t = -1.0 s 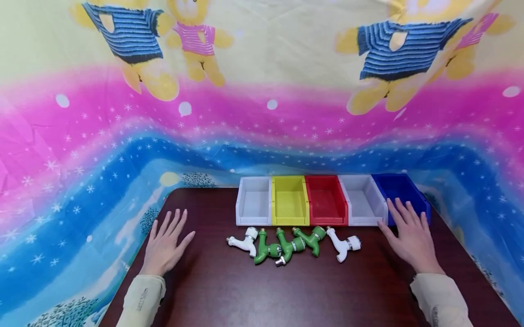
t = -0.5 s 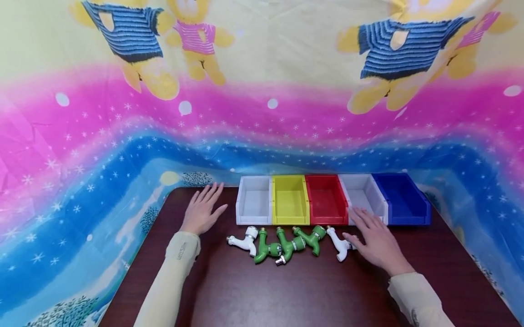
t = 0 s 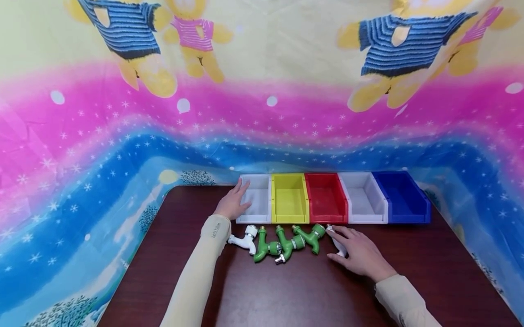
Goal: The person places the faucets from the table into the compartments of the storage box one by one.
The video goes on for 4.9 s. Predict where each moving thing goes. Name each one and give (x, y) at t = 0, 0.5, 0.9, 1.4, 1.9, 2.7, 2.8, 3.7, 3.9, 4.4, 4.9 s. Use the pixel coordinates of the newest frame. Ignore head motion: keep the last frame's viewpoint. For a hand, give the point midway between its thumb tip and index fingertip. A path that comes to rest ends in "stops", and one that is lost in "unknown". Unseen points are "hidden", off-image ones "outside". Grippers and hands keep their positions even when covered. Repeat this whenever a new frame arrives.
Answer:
white plastic faucet: (338, 243) (338, 243) (338, 243) (341, 243) (348, 227) (365, 203) (367, 202) (389, 190) (391, 189) stops
right hand: (331, 244) (333, 249) (334, 250) (337, 248) (343, 232) (362, 210) (364, 209) (386, 194) (389, 192) stops

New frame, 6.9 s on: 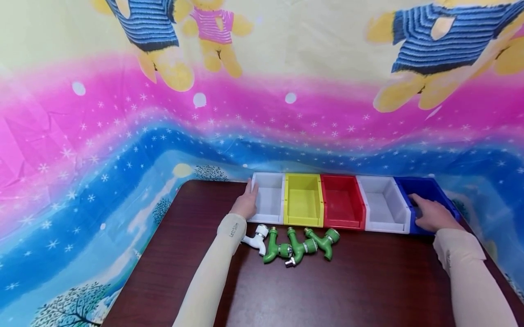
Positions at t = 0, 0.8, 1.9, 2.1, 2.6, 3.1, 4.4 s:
right hand: (417, 208) (419, 208) (418, 210) (418, 210) (409, 188) (342, 211) (325, 251)

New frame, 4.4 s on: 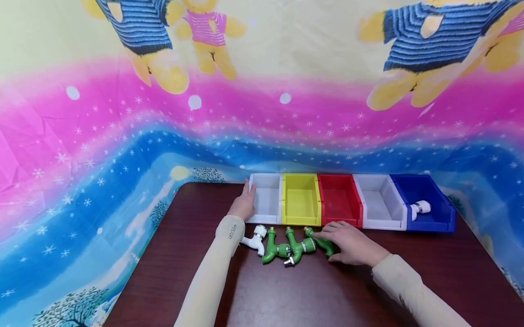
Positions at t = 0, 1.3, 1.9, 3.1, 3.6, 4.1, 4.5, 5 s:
green plastic faucet: (324, 243) (356, 203) (371, 194) (375, 195) (376, 200) (374, 203) stops
right hand: (323, 250) (357, 208) (372, 201) (374, 201) (374, 204) (372, 206) stops

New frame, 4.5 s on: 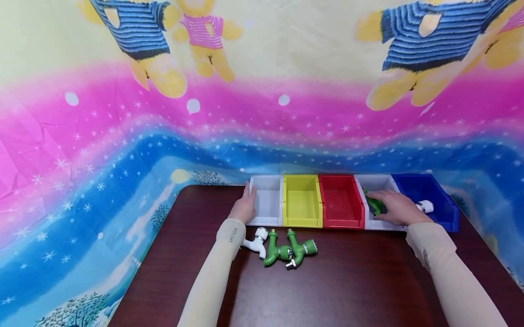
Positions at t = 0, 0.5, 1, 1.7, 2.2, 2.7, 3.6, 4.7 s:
right hand: (373, 207) (372, 208) (371, 208) (371, 210) (371, 210) (369, 203) (302, 237) (297, 260)

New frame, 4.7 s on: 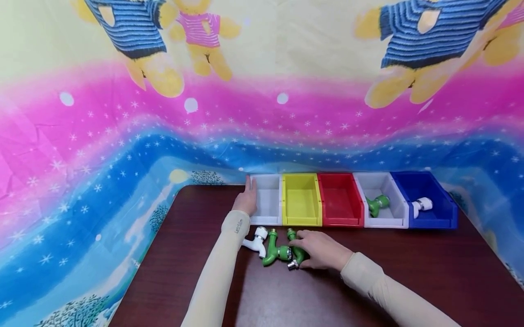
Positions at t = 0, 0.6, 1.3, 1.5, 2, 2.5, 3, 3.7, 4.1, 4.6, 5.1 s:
green faucet with metal nozzle: (298, 249) (301, 238) (310, 216) (310, 217) (319, 207) (335, 196) stops
right hand: (297, 258) (301, 253) (306, 236) (307, 235) (314, 212) (331, 199) stops

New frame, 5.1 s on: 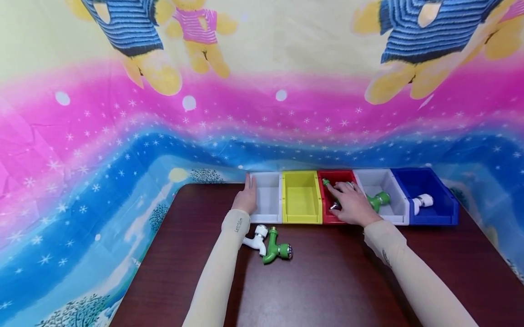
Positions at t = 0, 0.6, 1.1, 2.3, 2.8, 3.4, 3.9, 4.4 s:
right hand: (332, 198) (332, 198) (331, 199) (330, 201) (331, 202) (332, 210) stops

